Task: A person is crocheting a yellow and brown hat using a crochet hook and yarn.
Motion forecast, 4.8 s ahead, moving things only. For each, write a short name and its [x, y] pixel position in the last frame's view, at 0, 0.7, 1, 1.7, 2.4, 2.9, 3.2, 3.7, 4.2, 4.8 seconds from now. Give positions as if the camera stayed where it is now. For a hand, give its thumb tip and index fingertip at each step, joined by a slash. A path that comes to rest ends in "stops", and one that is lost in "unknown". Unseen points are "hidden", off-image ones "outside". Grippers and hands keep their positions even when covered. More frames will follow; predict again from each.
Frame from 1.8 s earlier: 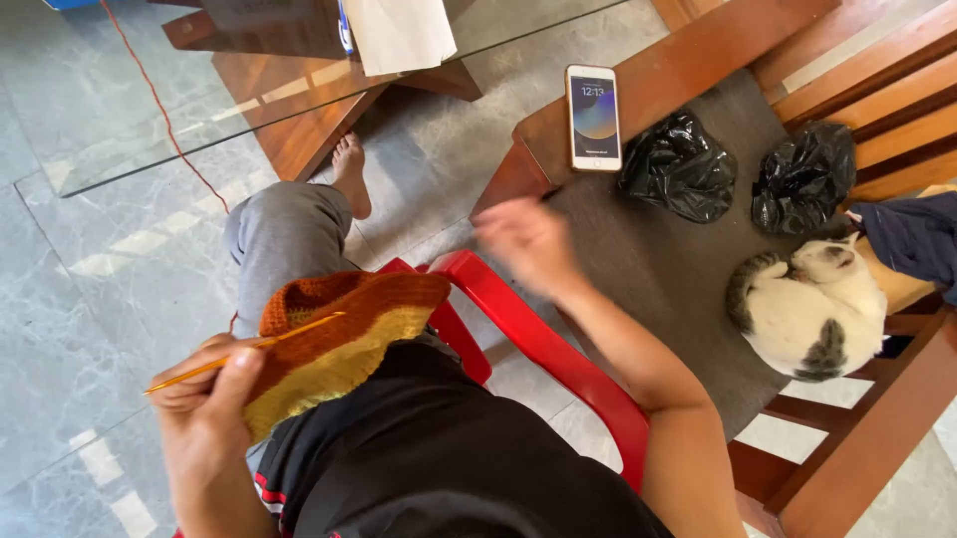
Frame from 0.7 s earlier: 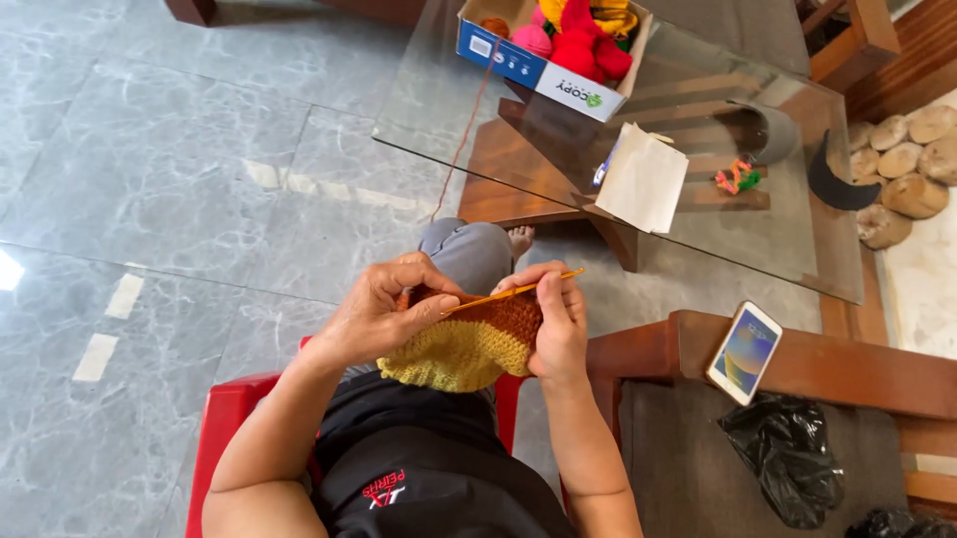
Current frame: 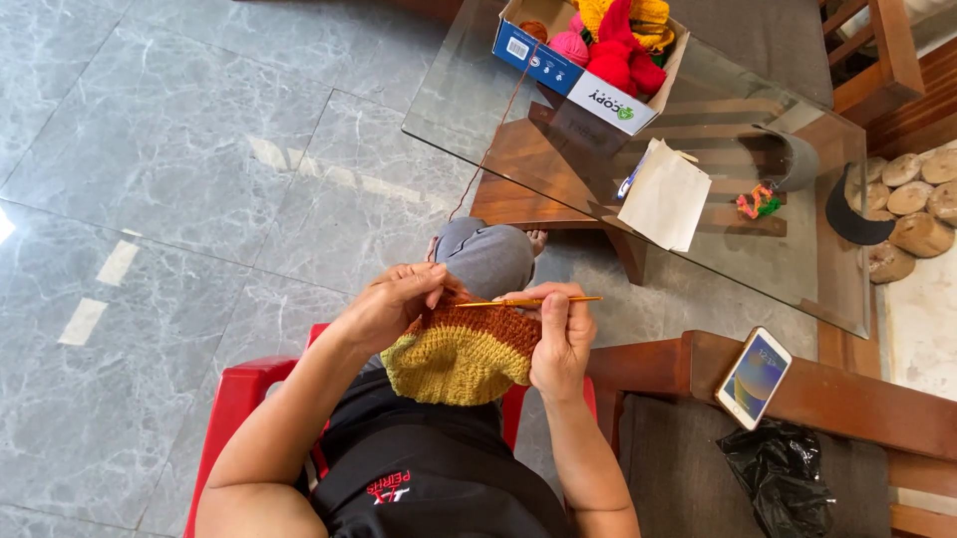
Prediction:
yellow and brown crocheted hat: [461, 353] [455, 360] [462, 359] [469, 360] [483, 359] [471, 362] [468, 369] [455, 365] [456, 365] [467, 362]
golden crochet hook: [523, 302] [524, 308] [537, 313] [550, 315] [570, 328] [565, 331] [566, 334] [545, 388] [546, 387] [568, 349]
brown yarn strand: [473, 182] [453, 258] [454, 214] [456, 214] [451, 237] [458, 249] [464, 260] [445, 255] [459, 268] [451, 266]
left hand: [447, 262]/[453, 298] [439, 275]/[446, 228] [438, 282]/[420, 287] [421, 276]/[451, 306] [510, 326]/[461, 211] [495, 350]/[476, 231] [484, 356]/[491, 246] [489, 338]/[479, 244] [486, 349]/[495, 265] [487, 333]/[488, 260]
right hand: [565, 293]/[533, 298] [567, 297]/[534, 304] [579, 294]/[546, 307] [593, 301]/[559, 309] [551, 324]/[547, 319] [572, 328]/[555, 327] [578, 332]/[561, 331] [519, 373]/[508, 363] [529, 395]/[524, 370] [580, 359]/[561, 348]

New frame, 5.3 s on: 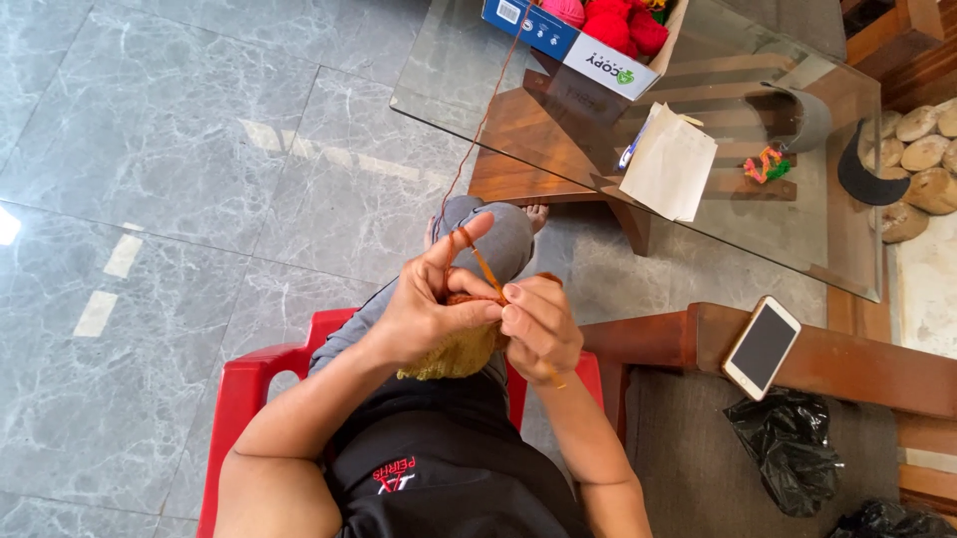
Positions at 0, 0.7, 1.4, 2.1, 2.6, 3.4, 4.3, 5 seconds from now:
yellow and brown crocheted hat: [455, 347] [454, 345] [465, 342] [436, 346] [462, 320] [460, 342] stops
golden crochet hook: [514, 309] [551, 330] [524, 315] [568, 359] [549, 277] [575, 272] [573, 296] [582, 288]
brown yarn strand: [459, 235] [461, 246] [461, 247] [445, 269] [463, 215] [448, 183] [485, 212] [472, 238]
left hand: [500, 314]/[487, 221] [493, 323]/[495, 239] [505, 310]/[489, 226] [465, 327]/[487, 278] [482, 300]/[500, 214] [492, 276]/[448, 151] [521, 295]/[508, 191] [503, 301]/[515, 240]
right hand: [505, 326]/[499, 316] [546, 336]/[533, 322] [514, 318]/[507, 307] [581, 375]/[545, 347] [544, 276]/[530, 268] [590, 267]/[571, 266] [554, 289]/[539, 272] [604, 287]/[585, 285]

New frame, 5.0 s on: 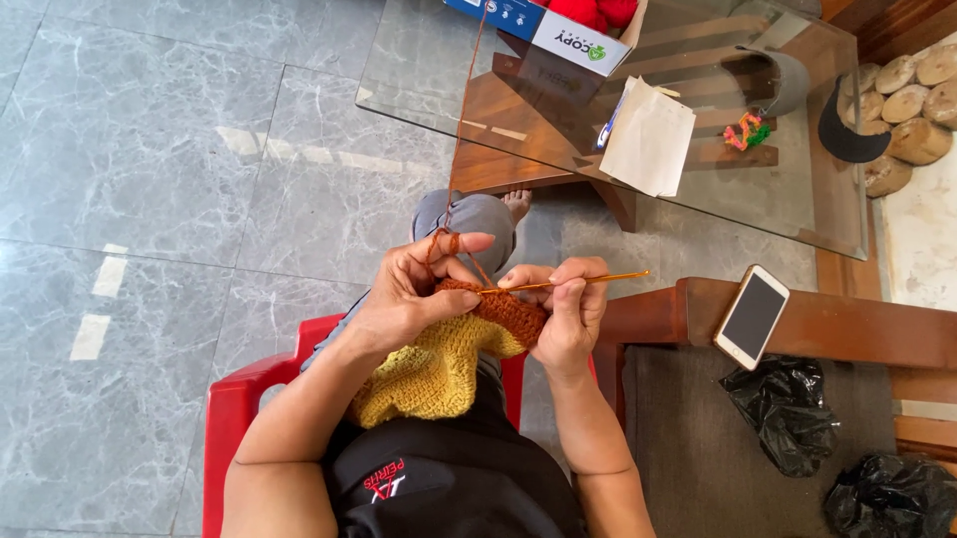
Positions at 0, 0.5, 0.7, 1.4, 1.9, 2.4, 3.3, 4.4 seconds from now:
golden crochet hook: [562, 282] [510, 340] [514, 321] [541, 298] [557, 312] [529, 323] [578, 322] [575, 348]
brown yarn strand: [446, 241] [441, 244] [443, 240] [453, 251] [433, 219] [439, 223] [456, 228] [456, 239]
left hand: [483, 302]/[489, 238] [487, 301]/[480, 232] [482, 302]/[481, 234] [497, 314]/[495, 269] [449, 245]/[433, 263] [508, 297]/[444, 198] [504, 295]/[484, 207] [474, 314]/[499, 238]
right hand: [584, 280]/[565, 278] [508, 328]/[494, 299] [508, 342]/[495, 318] [543, 300]/[528, 291] [571, 310]/[549, 311] [521, 319]/[518, 308] [580, 331]/[568, 316] [582, 364]/[563, 343]

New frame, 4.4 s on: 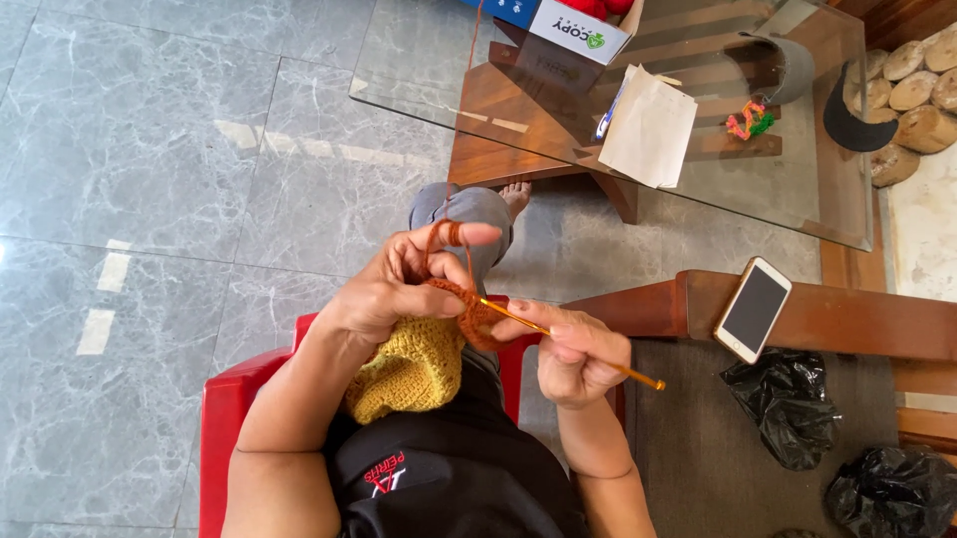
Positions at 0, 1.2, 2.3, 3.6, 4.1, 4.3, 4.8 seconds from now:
yellow and brown crocheted hat: [419, 356] [444, 353] [427, 357] [448, 352] [434, 358] [431, 345] [427, 358]
golden crochet hook: [568, 342] [562, 291] [554, 342] [576, 293] [510, 281] [545, 313] [577, 311]
brown yarn strand: [447, 232] [449, 230] [432, 231] [430, 195] [427, 192] [417, 183] [434, 196]
left hand: [467, 309]/[492, 231] [489, 303]/[487, 220] [474, 295]/[471, 229] [504, 313]/[426, 165] [494, 297]/[431, 170] [475, 287]/[423, 161] [483, 307]/[445, 168]
right hand: [576, 359]/[557, 337] [579, 293]/[561, 288] [548, 355]/[541, 337] [590, 296]/[577, 290] [518, 309]/[516, 297] [548, 315]/[548, 313] [592, 319]/[586, 311]

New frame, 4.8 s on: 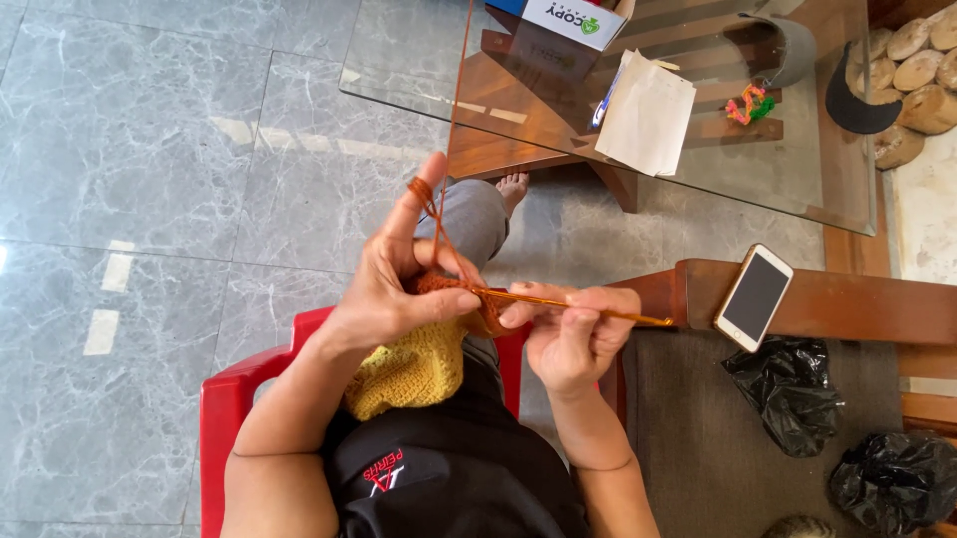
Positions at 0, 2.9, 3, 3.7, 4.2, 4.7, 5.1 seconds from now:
yellow and brown crocheted hat: [419, 356] [488, 346] [482, 345] [501, 350] [503, 349] [500, 348] [420, 356]
golden crochet hook: [571, 305] [546, 269] [543, 272] [540, 323] [550, 308] [564, 290] [566, 266]
brown yarn strand: [422, 190] hidden [242, 260] [430, 231] [456, 237] [466, 210] [425, 187]
right hand: [586, 312]/[581, 304] [550, 266]/[544, 267] [547, 268]/[540, 271] [543, 313]/[528, 318] [557, 304]/[540, 308] [583, 291]/[568, 287] [574, 265]/[571, 262]

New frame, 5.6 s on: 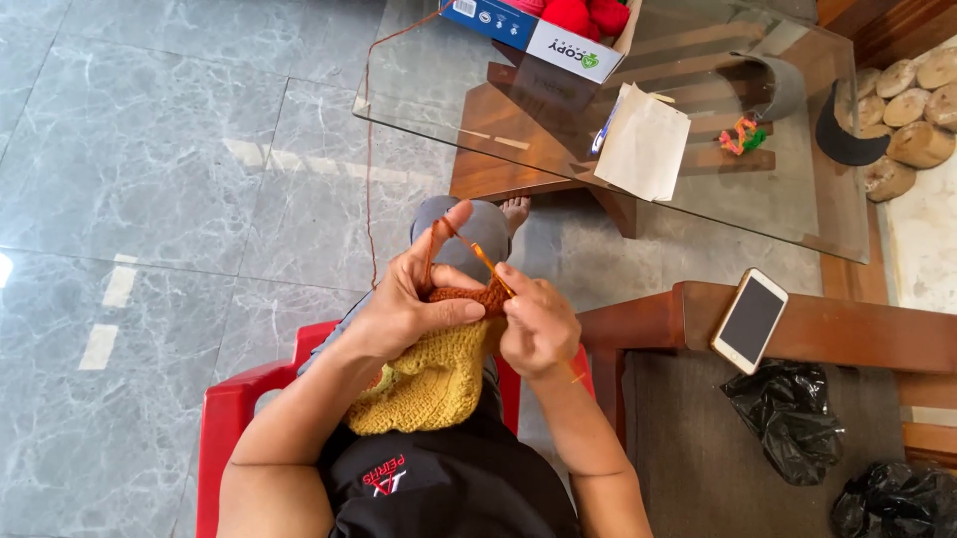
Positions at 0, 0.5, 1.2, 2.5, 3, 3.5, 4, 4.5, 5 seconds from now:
golden crochet hook: [523, 309] [557, 287] [545, 337] [569, 363] [552, 367] [534, 342] [563, 328] [579, 323] [518, 306]
brown yarn strand: [443, 226] [441, 238] [428, 231] [427, 220] [420, 216] [423, 218] [435, 215] stops
left hand: [486, 314]/[464, 205] [472, 318]/[471, 232] [472, 306]/[466, 226] [466, 263]/[447, 215] [480, 333]/[424, 186] [492, 344]/[427, 191] [476, 322]/[448, 197] [479, 320]/[458, 207] [496, 315]/[444, 197]
right hand: [508, 296]/[508, 305] [554, 283]/[553, 280] [524, 330]/[526, 325] [555, 356]/[556, 352] [538, 361]/[543, 354] [521, 333]/[521, 329] [544, 325]/[542, 326] [574, 323]/[570, 322] [517, 311]/[516, 309]

